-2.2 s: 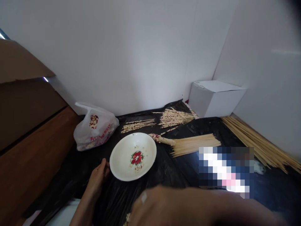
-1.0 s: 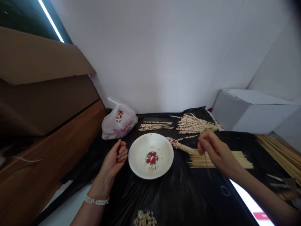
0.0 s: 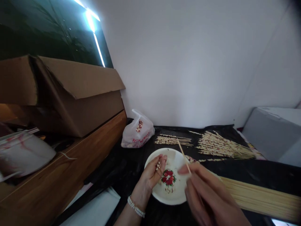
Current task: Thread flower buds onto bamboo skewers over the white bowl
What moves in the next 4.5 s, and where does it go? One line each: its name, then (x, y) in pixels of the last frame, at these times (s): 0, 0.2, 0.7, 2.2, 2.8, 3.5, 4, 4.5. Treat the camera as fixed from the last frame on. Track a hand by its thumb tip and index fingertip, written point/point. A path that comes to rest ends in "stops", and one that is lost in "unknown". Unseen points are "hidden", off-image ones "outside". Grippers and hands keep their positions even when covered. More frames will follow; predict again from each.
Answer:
bamboo skewer: (196, 188) (188, 187) (187, 192) (189, 206) (190, 207) (190, 208) (190, 209) (188, 206)
handful of small white and red buds: (159, 166) (158, 170) (160, 168) (165, 170) (165, 172) (165, 172) (165, 172) hidden
left hand: (161, 158)/(160, 155) (159, 155)/(162, 156) (166, 159)/(165, 155) (166, 159)/(167, 155) (169, 160)/(168, 157) stops

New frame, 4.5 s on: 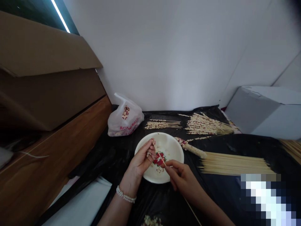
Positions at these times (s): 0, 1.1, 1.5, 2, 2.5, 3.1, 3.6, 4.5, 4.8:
bamboo skewer: (177, 184) (180, 178) (181, 179) (179, 179) (179, 180) (178, 172) (178, 173) (177, 172) (174, 170)
handful of small white and red buds: hidden (157, 159) (158, 159) (157, 160) (154, 157) (159, 161) (153, 156) (153, 154) (151, 152)
right hand: (164, 165)/(160, 169) (167, 162)/(163, 165) (169, 160)/(165, 164) (167, 162)/(164, 167) (167, 163)/(165, 169) (170, 159)/(167, 163) (169, 160)/(167, 164) (169, 160)/(166, 165) (168, 161)/(164, 168)

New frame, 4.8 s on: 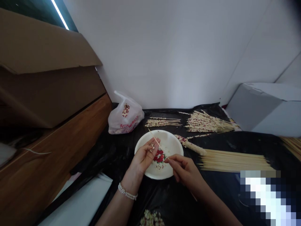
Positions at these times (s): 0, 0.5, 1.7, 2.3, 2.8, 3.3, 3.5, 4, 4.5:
handful of small white and red buds: (151, 149) (150, 149) (146, 146) (145, 145) (145, 146) (145, 146) (144, 146) (145, 147) (147, 148)
left hand: (155, 149)/(153, 137) (151, 141)/(153, 138) (146, 138)/(146, 134) (144, 137)/(144, 133) (144, 137)/(144, 133) (145, 138)/(144, 133) (145, 138)/(144, 134) (145, 137)/(145, 135) (147, 138)/(148, 136)
right hand: (167, 158)/(164, 164) (167, 158)/(164, 165) (167, 163)/(166, 170) (168, 163)/(167, 170) (168, 164)/(167, 171) (167, 164)/(167, 171) (167, 164)/(166, 170) stops

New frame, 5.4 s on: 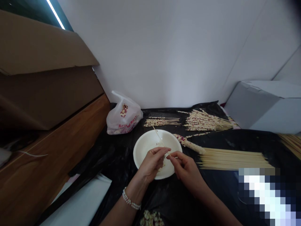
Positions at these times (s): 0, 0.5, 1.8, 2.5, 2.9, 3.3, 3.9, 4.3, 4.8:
handful of small white and red buds: (158, 161) (152, 155) (145, 147) stops
left hand: (168, 148)/(171, 151) (158, 155)/(157, 141) (145, 140)/(146, 136) stops
right hand: (169, 157)/(168, 163) (170, 155)/(169, 162) (169, 162)/(169, 170) (168, 162)/(168, 171) (168, 162)/(168, 170) (168, 164)/(168, 172) (169, 163)/(168, 170) stops

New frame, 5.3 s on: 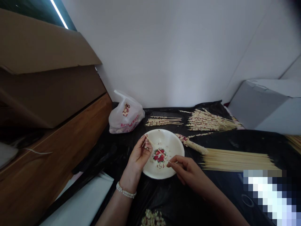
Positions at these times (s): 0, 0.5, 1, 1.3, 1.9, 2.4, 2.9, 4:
handful of small white and red buds: (146, 147) (148, 148) (159, 159) (160, 154) (155, 153) (151, 149) (144, 146) (144, 146)
left hand: (146, 137)/(146, 136) (151, 139)/(150, 139) (168, 148)/(163, 152) (165, 148)/(165, 144) (158, 144)/(158, 140) (153, 141)/(154, 136) (146, 139)/(146, 134) (144, 137)/(145, 134)
right hand: (168, 163)/(168, 170) (168, 162)/(168, 170) (170, 158)/(170, 165) (171, 156)/(171, 163) (171, 157)/(172, 164) (171, 158)/(171, 165) (170, 163)/(168, 170) (169, 163)/(169, 171)

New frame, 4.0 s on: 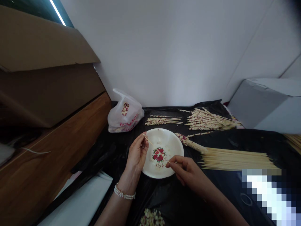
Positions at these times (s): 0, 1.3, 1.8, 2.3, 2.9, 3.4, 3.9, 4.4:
handful of small white and red buds: (143, 145) (142, 145) (142, 145) (144, 146) (145, 147) (157, 157) (154, 155) (152, 152)
left hand: (143, 137)/(144, 133) (144, 136)/(144, 134) (146, 137)/(146, 133) (144, 136)/(145, 134) (147, 137)/(148, 136) (163, 144)/(165, 144) (162, 153)/(162, 142) (154, 143)/(154, 140)
right hand: (168, 162)/(168, 170) (171, 163)/(168, 171) (170, 163)/(167, 170) (168, 163)/(168, 171) (169, 162)/(167, 170) (169, 158)/(168, 164) stops

